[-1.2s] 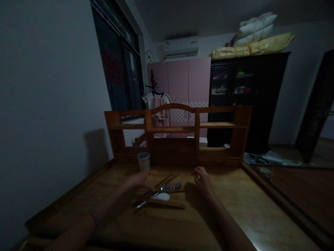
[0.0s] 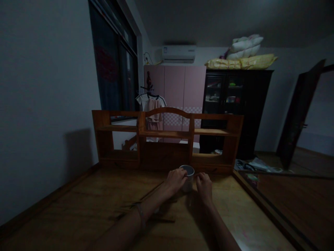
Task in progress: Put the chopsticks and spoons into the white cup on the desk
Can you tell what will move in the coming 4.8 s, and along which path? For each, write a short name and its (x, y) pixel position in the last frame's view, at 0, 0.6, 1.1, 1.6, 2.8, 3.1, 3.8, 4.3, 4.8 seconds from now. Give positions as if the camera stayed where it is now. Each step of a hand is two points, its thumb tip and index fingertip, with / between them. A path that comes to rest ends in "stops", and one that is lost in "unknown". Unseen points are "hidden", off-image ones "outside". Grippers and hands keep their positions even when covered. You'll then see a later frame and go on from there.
bunch of wooden chopsticks: (150, 193) (150, 193) (150, 193) (149, 193) (138, 184) (136, 182) (181, 184) (191, 196) (189, 200)
left hand: (187, 178)/(188, 177) (152, 171)/(150, 172) (150, 184)/(151, 185) (153, 191)/(151, 188) unknown
right hand: (198, 177)/(195, 179) (190, 177)/(186, 175) (179, 180)/(176, 182) (182, 181)/(178, 180) (198, 175)/(195, 178) (199, 175)/(196, 178) (188, 194)/(185, 192) (193, 181)/(191, 178) (190, 188)/(187, 189)

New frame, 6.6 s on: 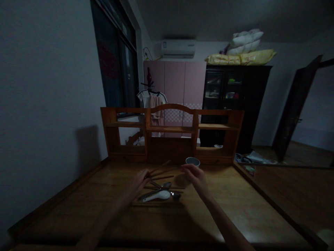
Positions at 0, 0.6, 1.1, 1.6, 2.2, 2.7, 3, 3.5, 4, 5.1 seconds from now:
bunch of wooden chopsticks: (154, 172) (191, 189) (197, 182) (198, 185) (197, 183) (197, 182) (195, 181) (196, 182) (197, 185) (197, 184)
single wooden chopstick: (157, 204) (157, 204) (157, 204) (157, 204) (157, 204) (157, 204) (157, 202) (163, 178) (196, 188) (196, 185)
left hand: (151, 177)/(151, 179) (193, 182)/(196, 185) (199, 185)/(203, 184) (200, 186)/(204, 187) (201, 190)/(201, 188) (171, 198)/(173, 197) (167, 202)/(173, 203) (170, 175)/(171, 172) (199, 178)/(197, 174) (197, 189)/(202, 185)

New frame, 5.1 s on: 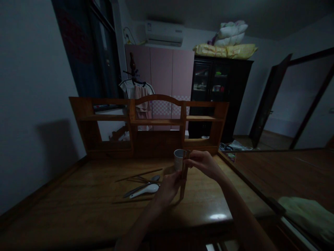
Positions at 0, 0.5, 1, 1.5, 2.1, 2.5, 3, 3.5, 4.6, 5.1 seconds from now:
bunch of wooden chopsticks: (184, 176) (184, 175) (185, 175) (184, 174) (184, 175) (184, 175) (186, 176) (187, 175) (180, 163) (183, 166)
single wooden chopstick: (183, 177) (184, 177) (183, 178) (181, 180) (179, 180) (180, 179) (182, 180) (139, 154) hidden hidden
left hand: (184, 180)/(189, 176) (186, 181)/(187, 181) (186, 182)/(186, 183) (186, 183)/(185, 183) (186, 182)/(186, 182) (187, 181)/(185, 177) (185, 176)/(188, 175) (146, 163)/(148, 161) unknown
right hand: (186, 161)/(186, 162) (186, 161)/(186, 163) (185, 158)/(186, 158) (186, 149)/(186, 148) (184, 157)/(185, 155) (182, 157)/(183, 152) (186, 156)/(185, 156) (189, 158)/(190, 160) (177, 165)/(177, 166) (180, 165)/(182, 168)

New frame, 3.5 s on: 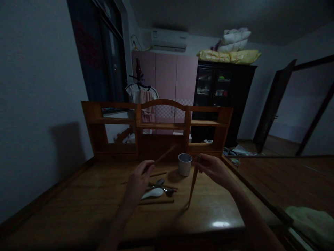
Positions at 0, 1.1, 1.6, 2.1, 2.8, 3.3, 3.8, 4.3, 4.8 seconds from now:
bunch of wooden chopsticks: (194, 181) (185, 168) (189, 171) (196, 176) (198, 167) (199, 171) (199, 174) stops
right hand: (195, 164)/(196, 166) (182, 170)/(183, 171) (186, 170)/(187, 173) (193, 177)/(193, 179) (197, 170)/(196, 171) unknown

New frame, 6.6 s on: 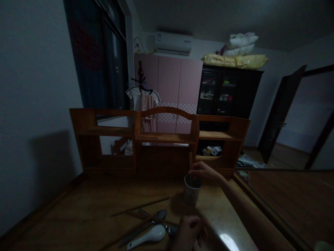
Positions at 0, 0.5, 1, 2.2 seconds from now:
right hand: (190, 173)/(192, 175) (191, 172)/(193, 174) (190, 172)/(193, 174) (187, 168)/(187, 168)

